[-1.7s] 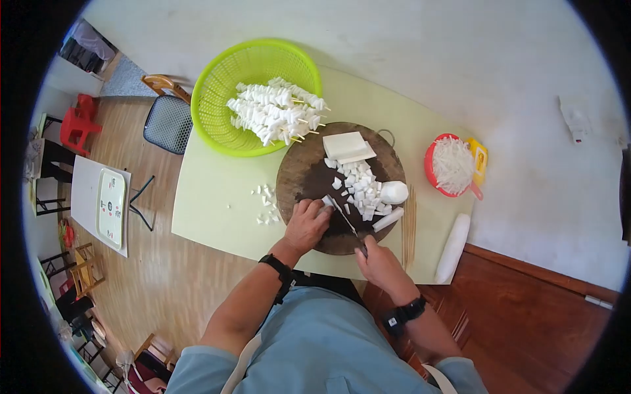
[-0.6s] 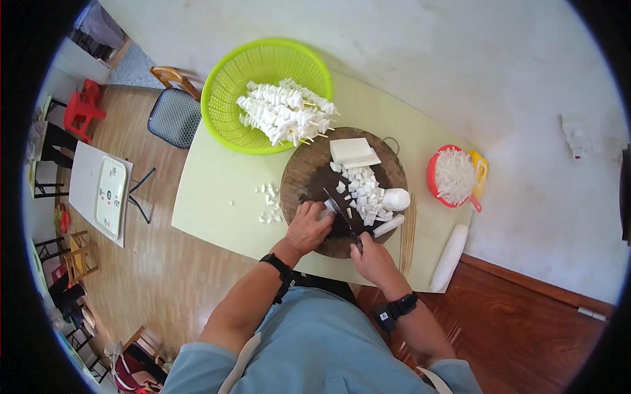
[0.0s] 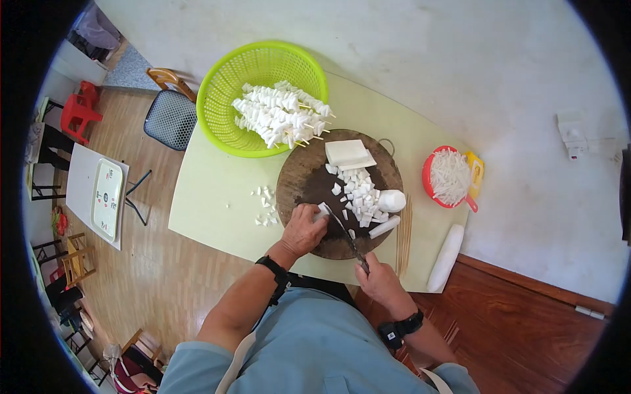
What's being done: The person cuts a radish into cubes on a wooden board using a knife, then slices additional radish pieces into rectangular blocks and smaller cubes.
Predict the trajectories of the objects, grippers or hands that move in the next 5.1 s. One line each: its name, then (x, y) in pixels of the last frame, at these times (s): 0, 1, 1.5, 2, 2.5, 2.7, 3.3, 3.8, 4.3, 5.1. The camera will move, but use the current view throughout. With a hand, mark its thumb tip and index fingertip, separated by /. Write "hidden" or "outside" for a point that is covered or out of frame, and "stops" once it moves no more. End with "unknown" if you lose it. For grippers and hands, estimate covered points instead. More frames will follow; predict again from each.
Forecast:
cleaver with dark blade: (346, 234) (345, 237) (344, 220) (337, 227) (341, 232) (340, 237) (346, 218) (337, 235) (340, 233) (338, 229)
left hand: (324, 227)/(327, 217) (322, 229)/(325, 220) (321, 228)/(324, 220) (321, 230)/(324, 220) (317, 228)/(321, 220) (317, 230)/(321, 220) (318, 231)/(321, 223) (315, 231)/(320, 221) (314, 229)/(317, 222) (313, 230)/(315, 223)
right hand: (356, 267)/(366, 264) (353, 266)/(363, 264) (351, 250)/(359, 244) (345, 257)/(356, 254) (350, 262)/(357, 256) (348, 266)/(357, 262) (349, 246)/(359, 244) (344, 263)/(355, 261) (347, 262)/(358, 259) (346, 255)/(356, 253)

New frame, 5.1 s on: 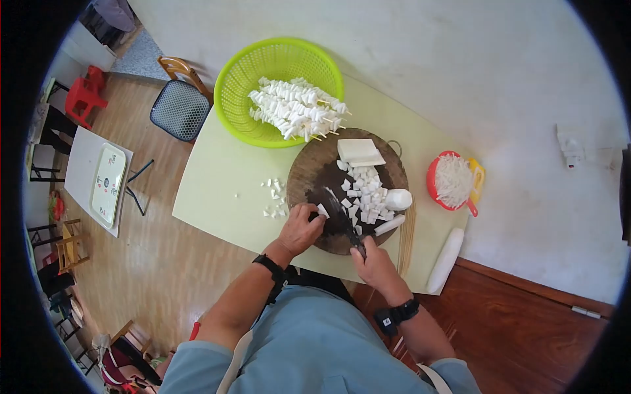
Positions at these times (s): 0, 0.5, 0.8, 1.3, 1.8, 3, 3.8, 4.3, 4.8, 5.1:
cleaver with dark blade: (347, 223) (342, 231) (340, 211) (343, 235) (341, 231) (387, 226) (385, 232) (380, 249) (360, 211) (355, 206)
pile of white radish cubes: (368, 194) (368, 194) (368, 194) (368, 194) (368, 194) (368, 194) (368, 194) (378, 202) (374, 190) (369, 188)
left hand: (321, 223)/(324, 217) (320, 226)/(324, 217) (320, 225)/(325, 217) (319, 224)/(322, 218) (318, 225)/(323, 218) (346, 249)/(343, 245) (336, 215)/(330, 205) (375, 270)/(385, 253) (375, 260)/(385, 225) (371, 259)/(385, 219)
right hand: (354, 249)/(364, 248) (348, 258)/(358, 255) (345, 239)/(354, 236) (350, 263)/(361, 260) (349, 258)/(360, 255) (386, 256)/(391, 255) (386, 264)/(392, 259) (381, 267)/(394, 262) (371, 243)/(384, 233) (372, 242)/(384, 232)

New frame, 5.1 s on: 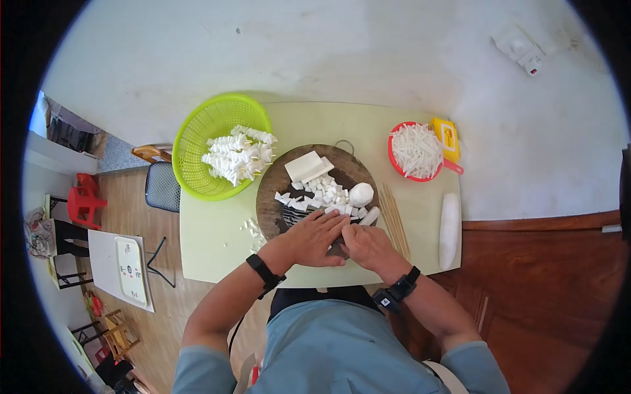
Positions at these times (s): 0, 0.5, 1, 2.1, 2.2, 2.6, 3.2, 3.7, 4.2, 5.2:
cleaver with dark blade: (312, 219) (347, 234) (400, 241) (332, 259) (330, 250) (314, 224) (330, 215) (325, 235) (328, 236) (322, 243)
long white radish strip: (370, 218) (370, 218) (367, 220) (280, 259) (279, 262) (279, 264) (297, 239) (300, 235) stops
left hand: (343, 262)/(346, 220) (324, 240)/(323, 201) (361, 237)/(354, 229) (285, 270)/(276, 267) (282, 272)/(273, 270) (280, 274)/(271, 271) (294, 249)/(286, 243) (300, 242)/(295, 230) (303, 241)/(296, 227) (304, 240)/(300, 230)
right hand: (345, 245)/(350, 232) (365, 257)/(372, 245) (402, 265)/(414, 259) (357, 274)/(365, 266) (353, 264)/(358, 256) (333, 245)/(342, 235) (343, 242)/(355, 235) (339, 261)/(348, 252) (342, 262)/(344, 251) (345, 269)/(349, 261)

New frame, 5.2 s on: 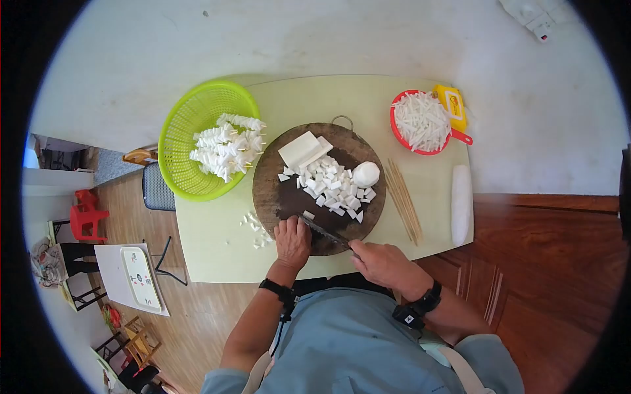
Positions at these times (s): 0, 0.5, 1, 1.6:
right hand: (355, 260)/(359, 251) (350, 249)/(351, 237) (353, 260)/(357, 251) (351, 263)/(353, 252)

